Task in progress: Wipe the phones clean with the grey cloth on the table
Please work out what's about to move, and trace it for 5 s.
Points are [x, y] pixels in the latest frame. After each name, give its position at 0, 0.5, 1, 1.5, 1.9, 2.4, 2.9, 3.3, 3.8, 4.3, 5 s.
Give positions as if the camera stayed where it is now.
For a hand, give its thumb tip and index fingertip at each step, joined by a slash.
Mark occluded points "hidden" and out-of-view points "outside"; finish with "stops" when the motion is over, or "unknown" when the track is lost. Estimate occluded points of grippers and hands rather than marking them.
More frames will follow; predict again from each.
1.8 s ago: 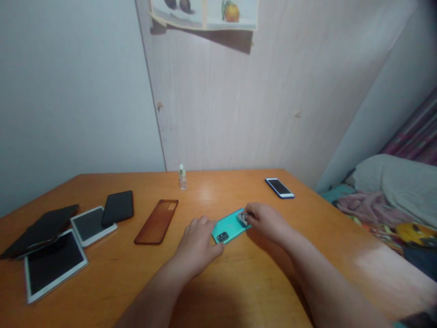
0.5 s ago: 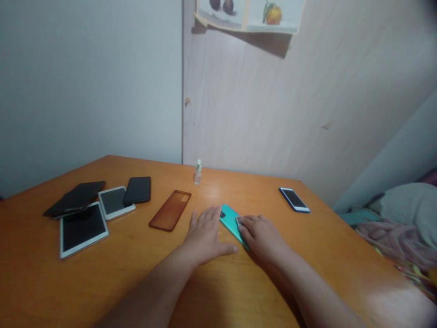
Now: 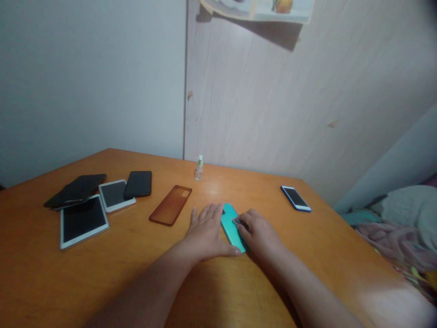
turquoise phone: [233, 229] [232, 230] [229, 221] [230, 219] [229, 219] [233, 228] [231, 222] [232, 223] [233, 223] [233, 227] [234, 228]
small grey cloth: [237, 221] [232, 215] hidden hidden hidden hidden [230, 225] [229, 230] [229, 235] [239, 233] [244, 236]
right hand: [240, 225]/[236, 223] [234, 224]/[230, 214] [229, 230]/[226, 214] [230, 233]/[227, 218] [230, 235]/[226, 220] [234, 236]/[234, 220] [230, 248]/[228, 227] [231, 252]/[229, 230] [234, 254]/[230, 236] [238, 255]/[234, 238] [244, 254]/[237, 241]

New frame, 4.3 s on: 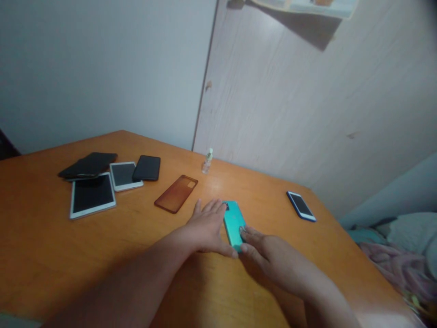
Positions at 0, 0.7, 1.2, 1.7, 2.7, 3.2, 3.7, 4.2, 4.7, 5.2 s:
turquoise phone: [235, 224] [236, 225] [234, 225] [234, 227] [234, 229] [234, 230] [233, 231] [232, 233] [231, 235] [234, 226]
small grey cloth: [242, 231] [246, 234] [225, 246] [231, 249] [235, 234] [239, 232] [236, 231] [231, 220] [230, 214] [226, 230]
left hand: [234, 254]/[227, 206] [233, 252]/[227, 205] [229, 232]/[226, 207] [229, 232]/[226, 207] unknown
right hand: [239, 252]/[235, 235] [245, 252]/[238, 239] [234, 273]/[224, 251] [239, 275]/[233, 267] [240, 248]/[231, 237] [241, 240]/[233, 227] [239, 241]/[230, 228] [235, 235]/[230, 221] [231, 233]/[228, 216] [231, 249]/[222, 229]

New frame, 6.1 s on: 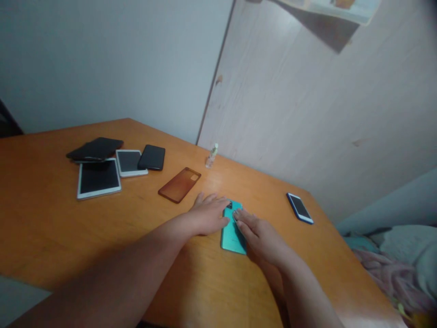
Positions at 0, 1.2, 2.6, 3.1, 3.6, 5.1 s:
turquoise phone: [232, 228] [233, 226] [233, 215] [230, 210] [232, 213] [237, 215]
small grey cloth: [236, 217] [237, 210] [245, 212] [228, 213] [241, 207] [254, 208]
left hand: [228, 220]/[232, 204] [227, 218]/[230, 202] [225, 237]/[234, 205] [222, 227]/[222, 212] [220, 226]/[227, 211] [223, 227]/[233, 211]
right hand: [237, 222]/[231, 211] [239, 219]/[235, 206] [247, 214]/[244, 209] [233, 217]/[228, 212] [242, 211]/[237, 207] [252, 213]/[247, 216]

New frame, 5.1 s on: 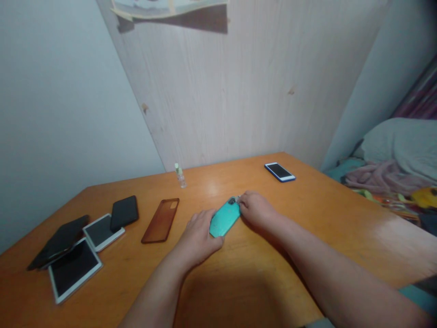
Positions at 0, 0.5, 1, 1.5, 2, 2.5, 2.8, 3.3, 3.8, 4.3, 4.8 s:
small grey cloth: [238, 200] [236, 205] [235, 207] [236, 203] [233, 205] [234, 204] [224, 209] [225, 205] [220, 212] [215, 226] [227, 219]
left hand: [218, 237]/[220, 216] [218, 237]/[220, 216] [218, 237]/[221, 216] [219, 237]/[221, 216] [218, 237]/[220, 215] [223, 238]/[211, 225] [224, 238]/[212, 226] [224, 237]/[213, 219] [223, 233]/[214, 218] [225, 234]/[215, 223] [224, 236]/[216, 224]
right hand: [238, 206]/[237, 211] [239, 207]/[235, 207] [240, 207]/[236, 209] [240, 206]/[236, 209] [236, 208]/[233, 210] [234, 207]/[233, 209] [225, 217]/[221, 217] [224, 220]/[221, 209] [223, 226]/[220, 212] [226, 239]/[219, 223] [235, 234]/[228, 218]

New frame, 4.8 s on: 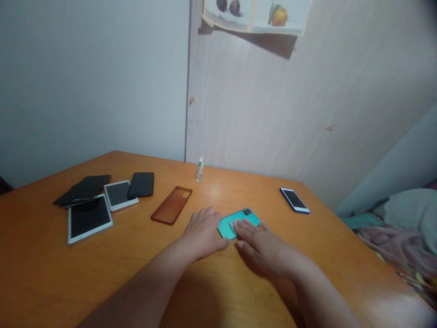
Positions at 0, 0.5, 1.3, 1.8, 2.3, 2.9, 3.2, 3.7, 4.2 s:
turquoise phone: [238, 220] [237, 224] [235, 224] [236, 223] [236, 223] [229, 226] [230, 226] [244, 221] [237, 221]
small grey cloth: [235, 226] [247, 222] [239, 218] [253, 217] [247, 214] [231, 213] [232, 212] [220, 224] [228, 223]
left hand: [228, 241]/[222, 227] [223, 241]/[223, 228] [225, 239]/[223, 227] [225, 239]/[223, 226] [225, 239]/[223, 226] [226, 238]/[223, 226] [227, 238]/[222, 209] [226, 237]/[220, 203] [230, 240]/[223, 210]
right hand: [240, 243]/[235, 226] [248, 241]/[241, 225] [241, 233]/[239, 217] [248, 233]/[245, 221] [243, 229]/[242, 215] [235, 226]/[233, 213] [233, 226]/[231, 213] [226, 231]/[221, 219] [233, 235]/[229, 221]

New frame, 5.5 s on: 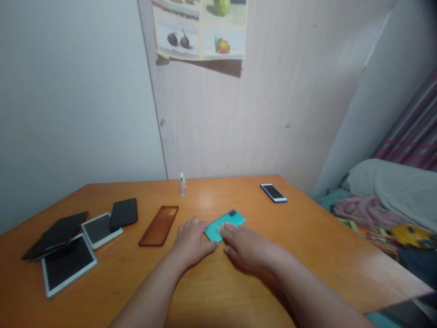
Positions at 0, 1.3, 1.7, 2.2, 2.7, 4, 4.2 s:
small grey cloth: [221, 229] [221, 224] [222, 218] [228, 211] [223, 214] [235, 217] [243, 212]
left hand: [215, 242]/[210, 235] [215, 242]/[210, 233] [215, 242]/[211, 232] [215, 243]/[211, 229] [216, 242]/[208, 218] [216, 243]/[213, 230] [217, 240]/[210, 228]
right hand: [228, 246]/[222, 228] [226, 235]/[222, 225] [224, 230]/[221, 218] [228, 222]/[225, 212] [222, 227]/[218, 216] [240, 223]/[235, 224] [245, 213]/[241, 214]

